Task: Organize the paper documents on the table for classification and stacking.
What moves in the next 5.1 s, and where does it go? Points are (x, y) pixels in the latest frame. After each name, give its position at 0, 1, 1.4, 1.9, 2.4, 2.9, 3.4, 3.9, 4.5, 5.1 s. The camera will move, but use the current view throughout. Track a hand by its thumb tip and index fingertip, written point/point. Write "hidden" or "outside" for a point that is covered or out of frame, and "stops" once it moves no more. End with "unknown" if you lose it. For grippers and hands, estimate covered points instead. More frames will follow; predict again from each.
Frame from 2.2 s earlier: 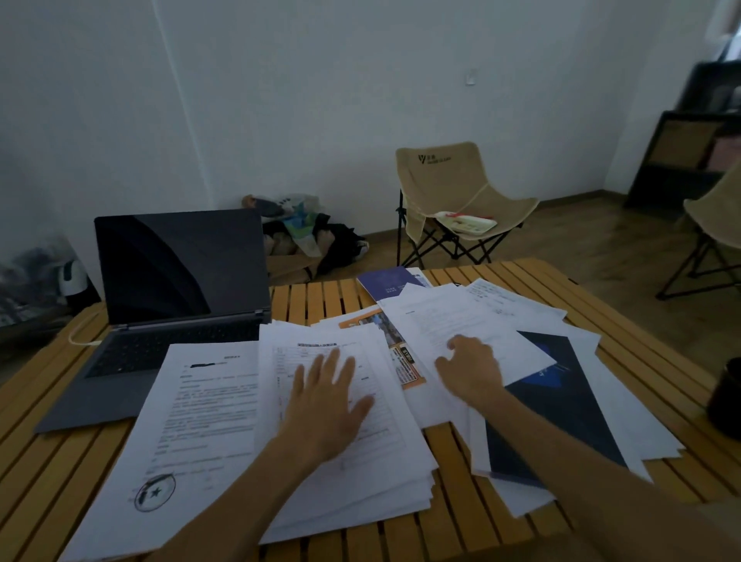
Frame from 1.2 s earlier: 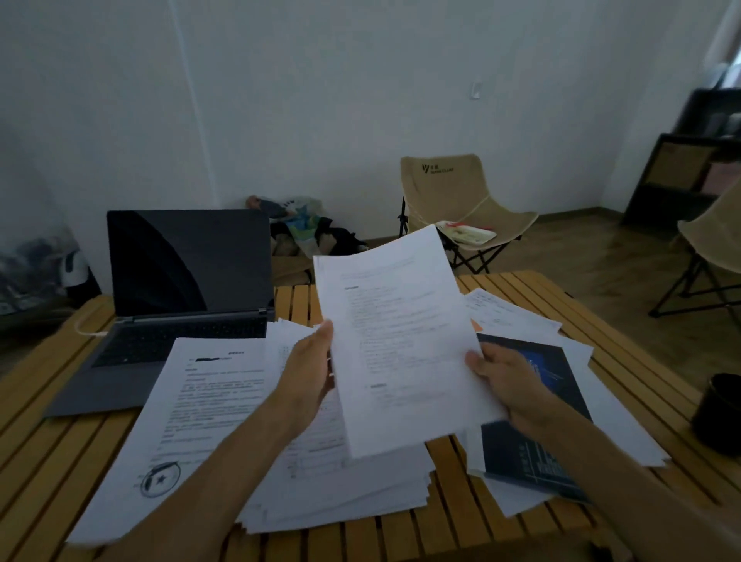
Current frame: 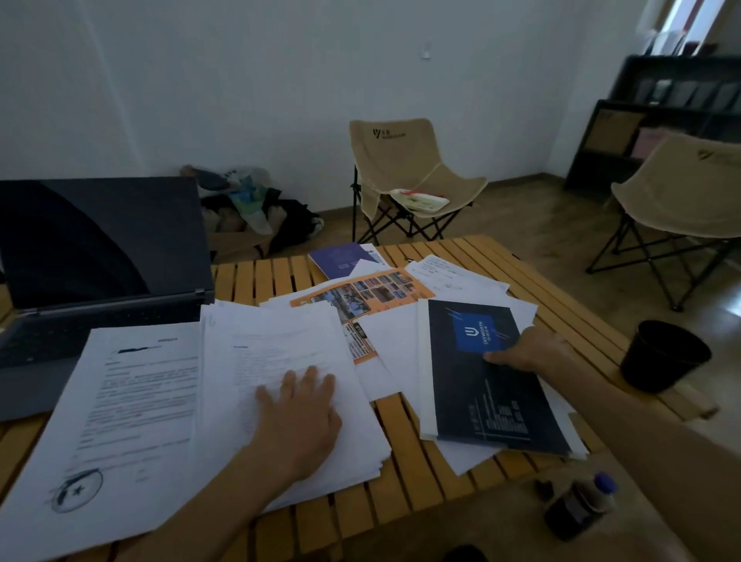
white printed text sheet: (284, 388) (282, 462) hidden hidden hidden hidden hidden hidden hidden hidden
navy brochure with cartoon car cover: (486, 373) (331, 376) (277, 382) (270, 382) (270, 382) (270, 382) (270, 382) (270, 382) hidden hidden
resume with pink and green header: hidden (447, 372) (440, 374) (440, 374) (445, 373) (447, 367) (444, 366) (400, 325) (270, 378) (279, 347)
thick stack of documents: (295, 429) (295, 429) (295, 429) (295, 429) (295, 429) (295, 429) (295, 429) (295, 429) (295, 429) (286, 377)
left hand: (332, 403)/(330, 373) (274, 301)/(308, 311) (222, 385)/(201, 352) (371, 406)/(367, 383) (395, 364)/(388, 362) (381, 339)/(368, 350) (372, 340)/(367, 345) (350, 290)/(347, 310) (226, 373)/(201, 361) (246, 337)/(247, 305)
right hand: (479, 362)/(520, 352) (315, 317)/(307, 317) (419, 367)/(454, 346) (413, 376)/(457, 341) (414, 374)/(458, 340) (418, 362)/(445, 341) (417, 364)/(439, 348) (353, 348)/(379, 311) (339, 383)/(333, 378) (337, 357)/(356, 348)

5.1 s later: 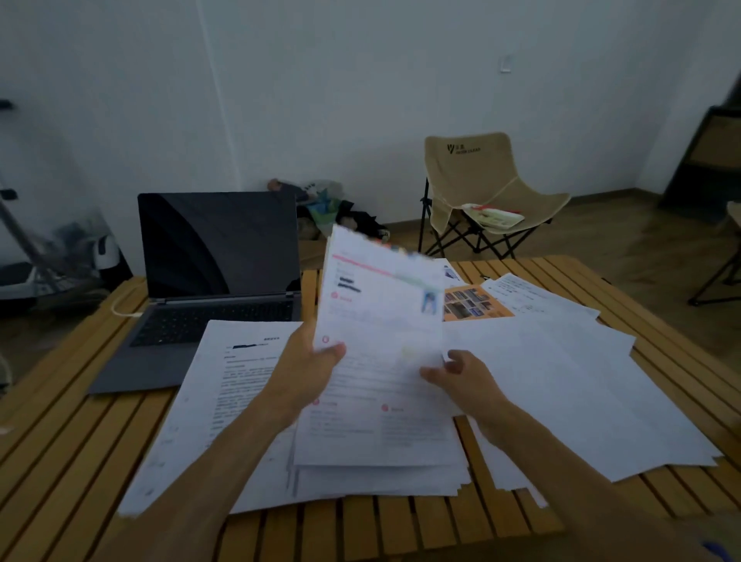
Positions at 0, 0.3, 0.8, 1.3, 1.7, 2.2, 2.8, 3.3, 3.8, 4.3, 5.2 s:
resume with pink and green header: (380, 353) (394, 316) (409, 344) (426, 357) (425, 356) (427, 357) (425, 365) (419, 369) (446, 354) (473, 339) hidden
thick stack of documents: (380, 382) (395, 316) (408, 319) (427, 345) (426, 344) (428, 342) (427, 347) (426, 345) (399, 361) (449, 375) (430, 365)
clipped text pages: hidden hidden hidden hidden hidden hidden hidden (440, 243) (317, 146) (296, 292) (429, 365)
left hand: (341, 341)/(343, 312) (333, 283)/(328, 250) (347, 267)/(346, 231) (349, 239)/(345, 227) (340, 222)/(346, 237) (339, 224)/(352, 233) (329, 243)/(346, 224) (344, 230)/(348, 228) (159, 70)/(171, 51) (209, 171)/(214, 165) (376, 301)/(375, 301)
right hand: (420, 369)/(437, 362) (447, 361)/(431, 338) (455, 408)/(433, 379) (465, 436)/(434, 404) (461, 431)/(433, 394) (462, 429)/(432, 393) (458, 427)/(433, 389) (459, 426)/(435, 394) (465, 392)/(449, 376) (472, 399)/(464, 384) (480, 398)/(465, 373)

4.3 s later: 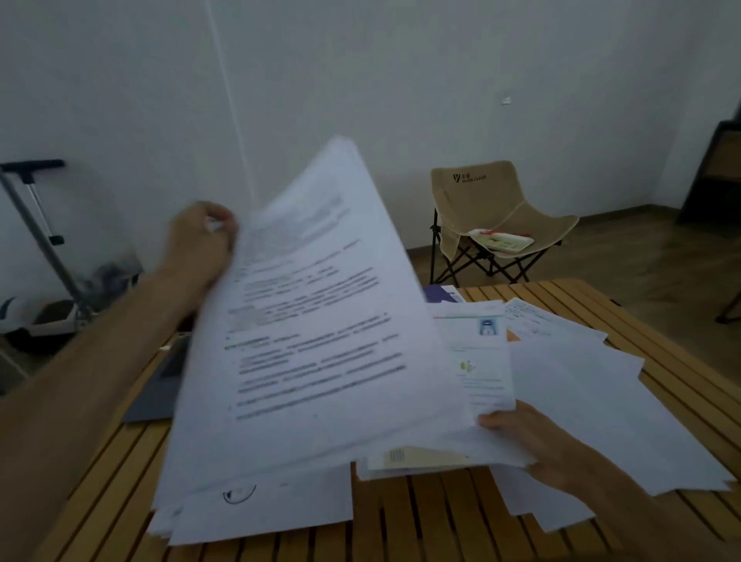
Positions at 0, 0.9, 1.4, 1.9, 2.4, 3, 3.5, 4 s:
thick stack of documents: (452, 400) (433, 389) (430, 375) (411, 367) (280, 427) (278, 422) (262, 416) (258, 432)
document pile with round stamp: (261, 504) (261, 504) (261, 504) (261, 504) (261, 504) (281, 522) (248, 518) hidden
clipped text pages: (307, 324) (433, 389) (430, 381) (411, 367) (280, 427) (278, 422) (262, 416) (258, 432)
left hand: (231, 223)/(235, 217) (380, 331)/(380, 330) (378, 313)/(362, 295) (373, 338)/(367, 322) (253, 392)/(231, 393) (254, 395)/(228, 395) (225, 386)/(208, 380) (338, 393)/(341, 379)
right hand: (473, 423)/(466, 408) (479, 422)/(465, 397) (452, 416)/(442, 386) (441, 417)/(436, 393) (303, 457)/(316, 421) (329, 429)/(332, 419) (315, 422)/(310, 402) (392, 432)/(395, 416)

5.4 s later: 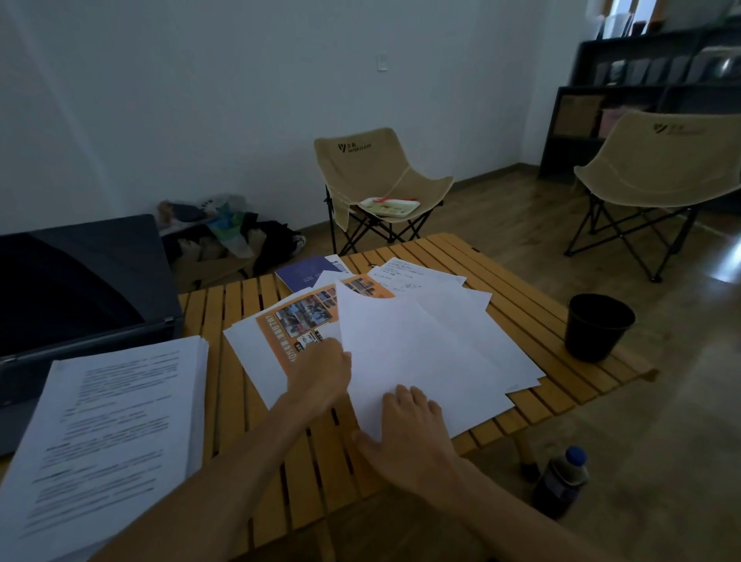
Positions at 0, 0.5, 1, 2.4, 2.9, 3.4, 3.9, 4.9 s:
resume with photo and light blue headings: (405, 359) (305, 375) (302, 407) (268, 460) (268, 460) hidden hidden hidden
resume with photo and yellow score: hidden (428, 363) (409, 371) (291, 355) (291, 414) (278, 431) (280, 456) (280, 456)
sparsely printed white sheet: hidden hidden hidden hidden (394, 372) (408, 368) (349, 303) (320, 354)
left hand: (345, 344)/(340, 363) (288, 324)/(293, 314) (283, 421)/(287, 388) (217, 325)/(262, 346) (288, 390)/(289, 361) (319, 409)/(310, 375) (297, 310)/(313, 320) (265, 327)/(268, 340)
right hand: (353, 425)/(385, 398) (356, 390)/(338, 381) (420, 390)/(473, 361) (308, 442)/(296, 396) (413, 358)/(436, 343) (418, 367)/(458, 343) (404, 313)/(404, 303) (379, 343)/(375, 336)

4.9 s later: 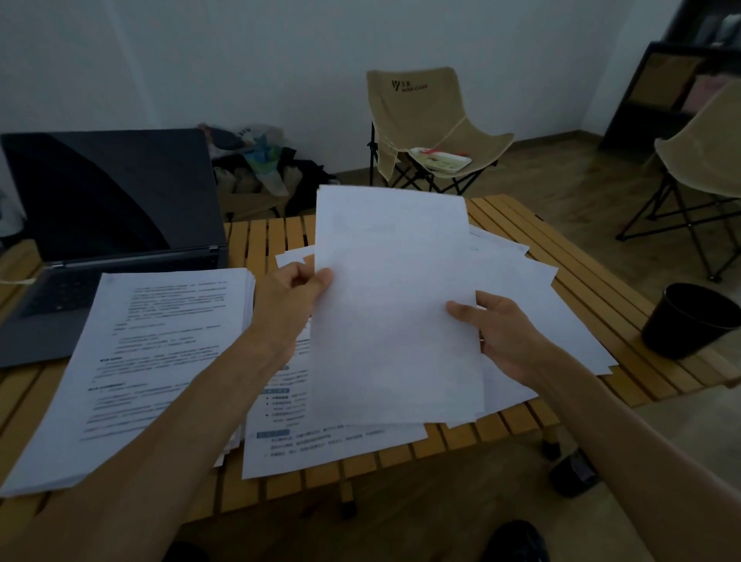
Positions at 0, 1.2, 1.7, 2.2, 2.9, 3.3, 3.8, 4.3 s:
sparsely printed white sheet: (396, 307) (337, 380) (317, 393) (317, 393) hidden hidden hidden hidden
resume with blue stripes: hidden (478, 289) (391, 269) (341, 358) (291, 400) (291, 400) (291, 400) hidden
white printed text pages: hidden hidden (503, 327) (478, 334) (404, 297) (360, 340) (356, 356) (345, 363)
left hand: (330, 269)/(331, 284) (376, 284)/(371, 293) (316, 202)/(328, 197) (298, 296)/(287, 285) (325, 189)/(357, 240) (289, 265)/(296, 274) (299, 296)/(277, 273) (328, 296)/(324, 288)
right hand: (449, 304)/(443, 296) (513, 266)/(516, 286) (422, 321)/(416, 318) (494, 343)/(542, 323) (419, 339)/(411, 316) (384, 361)/(394, 363) (395, 367)/(411, 335) (450, 327)/(441, 313)

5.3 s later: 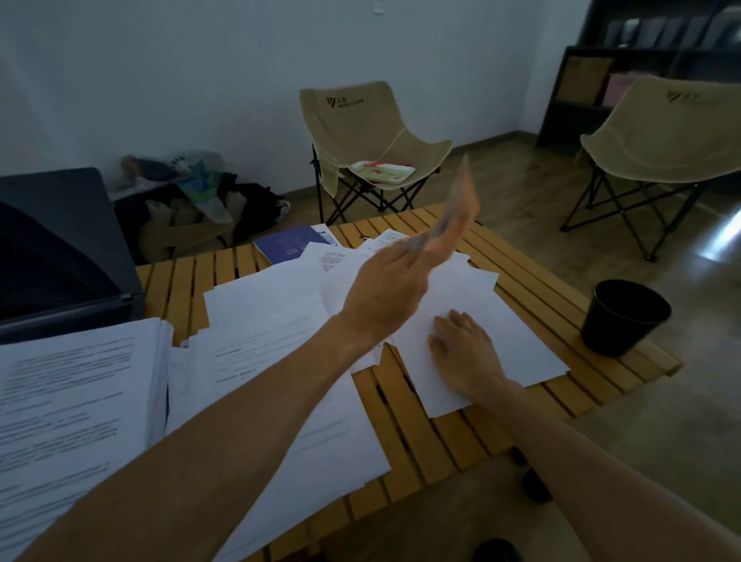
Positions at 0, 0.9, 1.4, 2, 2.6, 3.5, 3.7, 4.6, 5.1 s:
orange flyer: (449, 226) (278, 405) (284, 397) (279, 308) (279, 308) (279, 308) (279, 308) (279, 308) hidden
white booklet with blue photo cover: (480, 342) (448, 331) (439, 332) (392, 295) (335, 273) (270, 417) (276, 410) stops
handwritten note sheet: (358, 295) (358, 295) (358, 295) (358, 295) (358, 295) (358, 295) (358, 295) (343, 262) (246, 369)
left hand: (416, 272)/(438, 238) (183, 432)/(223, 409) (244, 405)/(260, 381) (251, 279)/(268, 291) (271, 196)/(292, 197) (259, 365)/(256, 349) (251, 367)/(243, 342) (260, 354)/(252, 343) (261, 352)/(248, 317)
right hand: (431, 337)/(438, 327) (471, 344)/(521, 336) (496, 315)/(502, 325) (469, 284)/(460, 283) (298, 373)/(359, 305) (323, 446)/(338, 436) (382, 348)/(390, 356) (419, 291)/(416, 297) (354, 435)/(347, 440)

